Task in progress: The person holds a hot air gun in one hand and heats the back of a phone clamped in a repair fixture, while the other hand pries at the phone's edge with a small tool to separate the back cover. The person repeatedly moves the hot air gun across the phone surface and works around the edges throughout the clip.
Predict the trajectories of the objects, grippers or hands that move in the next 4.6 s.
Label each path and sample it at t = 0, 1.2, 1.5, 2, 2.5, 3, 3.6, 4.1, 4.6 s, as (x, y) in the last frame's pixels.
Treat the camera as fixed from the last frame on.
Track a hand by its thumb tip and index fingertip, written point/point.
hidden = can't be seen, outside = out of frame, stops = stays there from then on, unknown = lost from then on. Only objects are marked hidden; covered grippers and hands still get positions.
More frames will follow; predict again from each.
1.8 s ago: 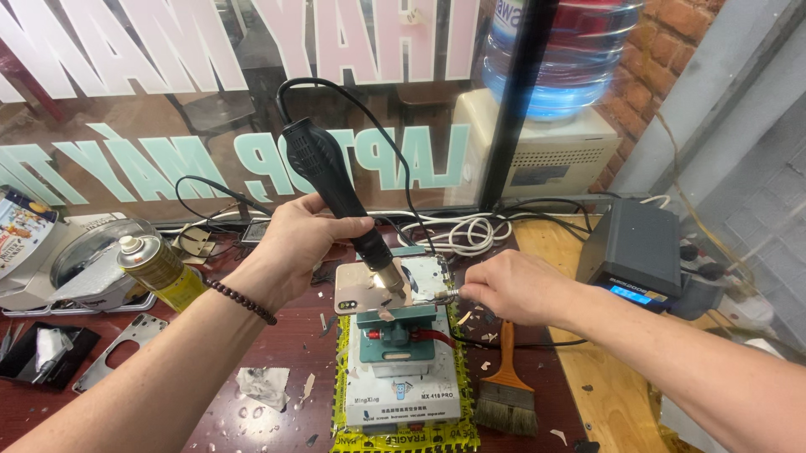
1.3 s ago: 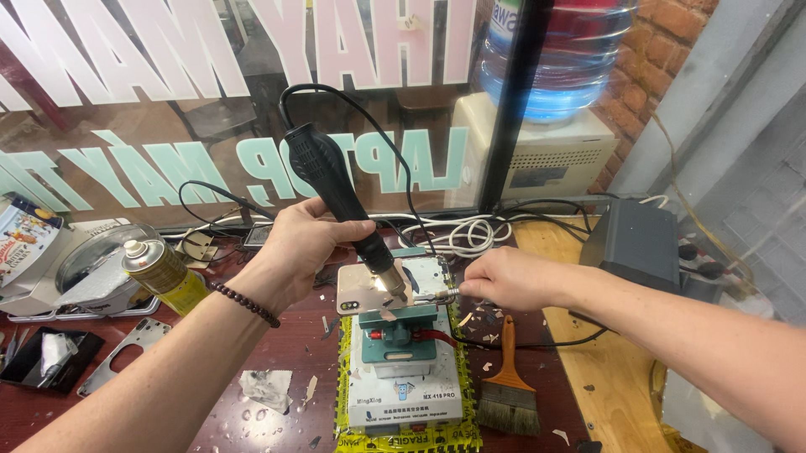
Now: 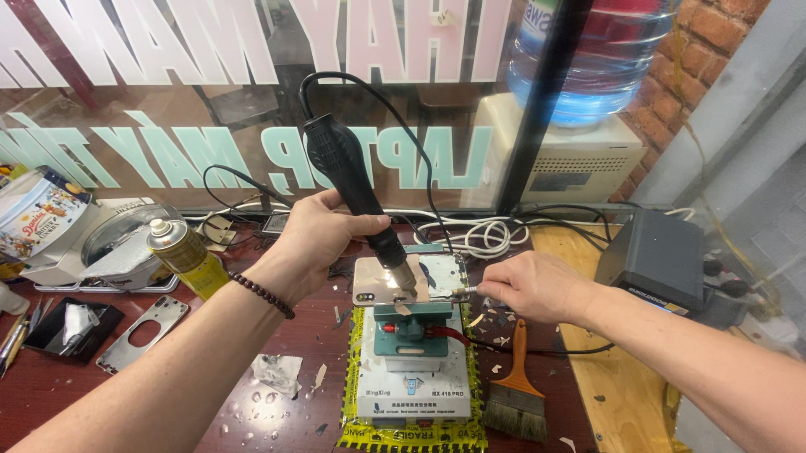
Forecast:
black hot air gun: (358, 194) (370, 191) (371, 190) (345, 192) (351, 196) (355, 199) (343, 196) (341, 198) (348, 196)
left hand: (383, 221)/(380, 210) (394, 216)/(390, 205) (394, 215)/(393, 206) (372, 216)/(368, 205) (378, 222)/(374, 210) (379, 222)/(377, 211) (368, 220)/(362, 211) (363, 223)/(358, 215) (373, 221)/(368, 212)
right hand: (484, 290)/(490, 292) (480, 290)/(499, 298) (481, 291)/(501, 301) (473, 293)/(492, 299) (474, 296)/(493, 304) (472, 293)/(492, 313) (472, 291)/(490, 315) (471, 305)/(488, 308) (472, 303)/(487, 312)

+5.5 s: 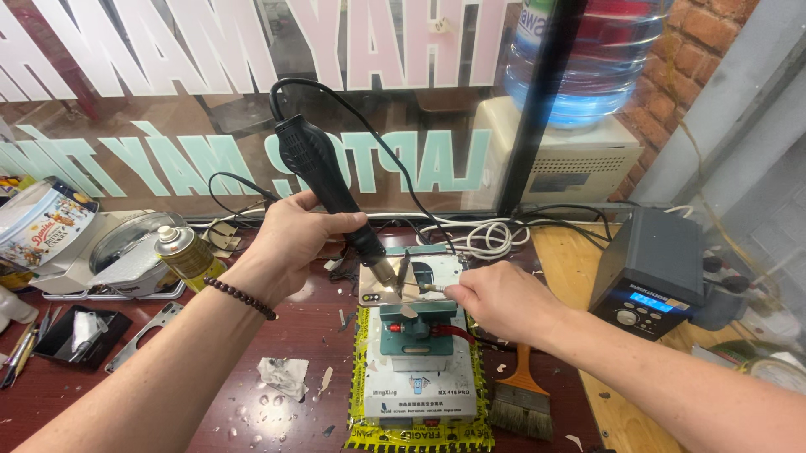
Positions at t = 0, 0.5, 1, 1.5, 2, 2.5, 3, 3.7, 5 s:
black hot air gun: (334, 193) (302, 187) (317, 186) (329, 186) (338, 192) (330, 193) (340, 197) (348, 197) (353, 173)
thin metal pry tool: (433, 288) (425, 262) (439, 264) (435, 271) (451, 267) (457, 266) (465, 279) (458, 297) (442, 249)
left hand: (361, 217)/(355, 209) (328, 213)/(325, 199) (344, 213)/(340, 202) (357, 211)/(353, 200) (363, 214)/(359, 206) (359, 213)/(354, 206) (365, 220)/(361, 214) (372, 220)/(369, 210) (376, 192)/(369, 185)
right hand: (451, 291)/(466, 302) (438, 263)/(456, 277) (455, 264)/(467, 272) (445, 270)/(461, 280) (467, 273)/(485, 278) (479, 273)/(483, 269) (485, 287)/(491, 282) (476, 299)/(486, 299) (462, 246)/(465, 243)

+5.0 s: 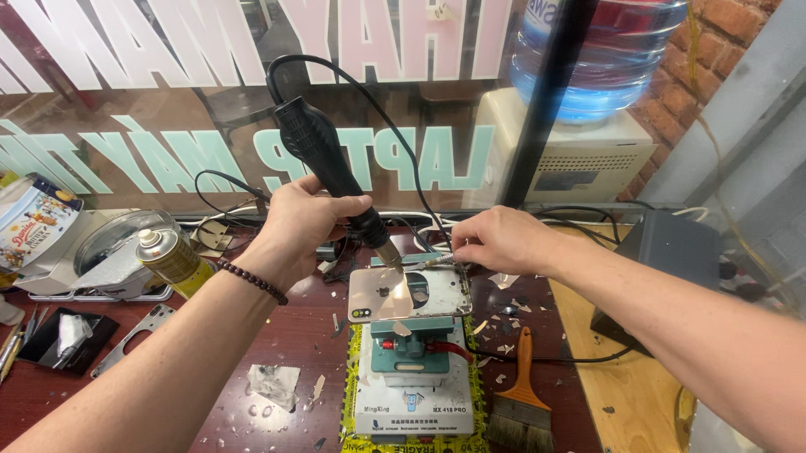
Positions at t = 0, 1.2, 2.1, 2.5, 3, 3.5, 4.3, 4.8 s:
black hot air gun: (339, 180) (328, 186) (324, 186) (325, 183) (331, 184) (335, 180) (330, 183) (330, 188)

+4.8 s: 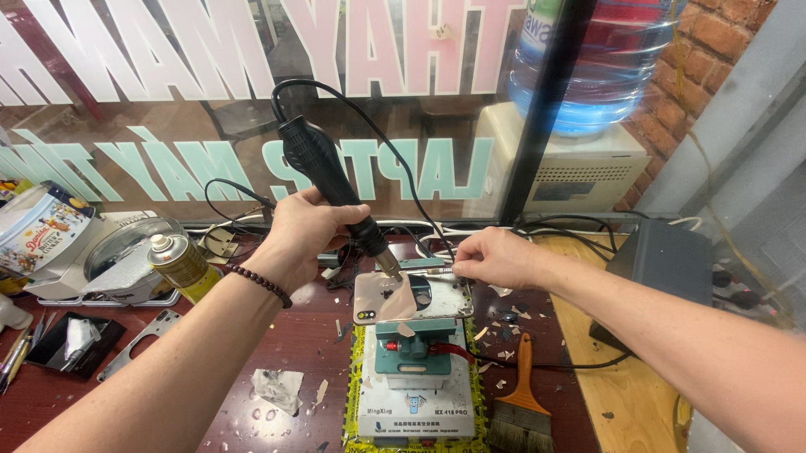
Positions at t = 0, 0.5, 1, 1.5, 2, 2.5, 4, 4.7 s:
thin metal pry tool: (440, 271) (439, 275) (440, 268) (436, 272) (433, 271) (428, 275) (433, 281) (441, 290)
right hand: (457, 271)/(461, 272) (457, 277)/(464, 275) (458, 271)/(465, 268) (450, 275)/(459, 273) (449, 275)/(456, 276) (443, 277)/(452, 276) (443, 280)/(454, 284) (460, 295)/(477, 297)

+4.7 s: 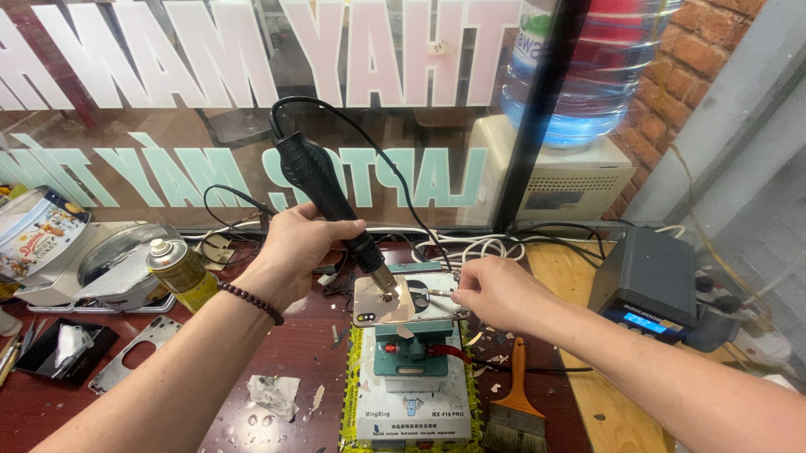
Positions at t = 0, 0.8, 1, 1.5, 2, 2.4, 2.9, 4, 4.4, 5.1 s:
black hot air gun: (335, 209) (351, 218) (351, 216) (344, 215) (351, 214) (350, 214) (347, 216) (341, 220) stops
thin metal pry tool: (440, 292) (447, 319) stops
left hand: (359, 227)/(354, 221) (375, 237)/(369, 231) (373, 235)/(368, 228) (368, 235)/(363, 225) (374, 232)/(370, 227) (372, 233)/(369, 226) (370, 235)/(366, 228) (363, 237)/(359, 232) stops
right hand: (458, 296)/(473, 299) (462, 324)/(480, 324) (460, 323)/(475, 322) (460, 321)/(477, 323) (460, 321)/(478, 323) (463, 325)/(481, 326) (462, 327)/(479, 327) (465, 322)/(476, 321) stops

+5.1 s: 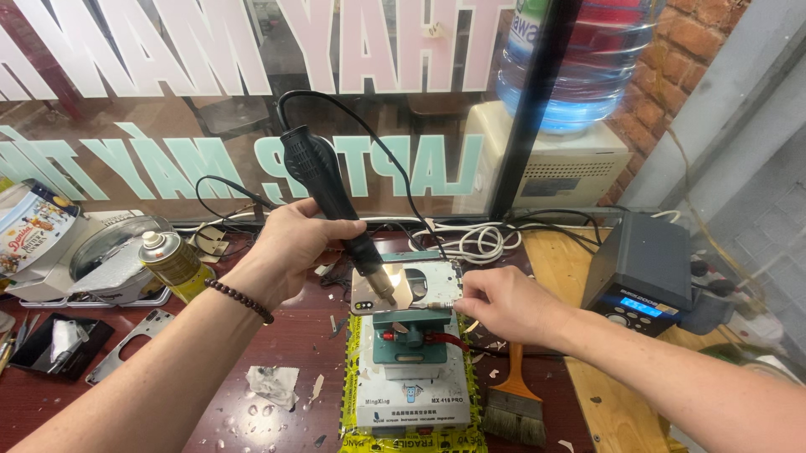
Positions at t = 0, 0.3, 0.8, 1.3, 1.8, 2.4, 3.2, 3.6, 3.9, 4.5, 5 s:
black hot air gun: (335, 206) (335, 207) (334, 207) (337, 208) (332, 206) (333, 206) (326, 196) (326, 192) (330, 191) stops
thin metal pry tool: (442, 305) (442, 305) (441, 305) (441, 306) (440, 305) (438, 304) (445, 266) (440, 274) stops
left hand: (358, 227)/(353, 222) (361, 225)/(356, 219) (358, 228)/(352, 223) (361, 228)/(356, 222) (357, 227)/(351, 220) (358, 225)/(354, 219) (354, 215)/(345, 207) (353, 210)/(345, 205) (357, 209)/(350, 203) stops
right hand: (458, 306)/(477, 308) (457, 305)/(475, 308) (457, 305)/(476, 308) (457, 305)/(478, 309) (454, 305)/(471, 307) (452, 302)/(459, 304) (463, 268)/(471, 269) (457, 272)/(462, 272) stops

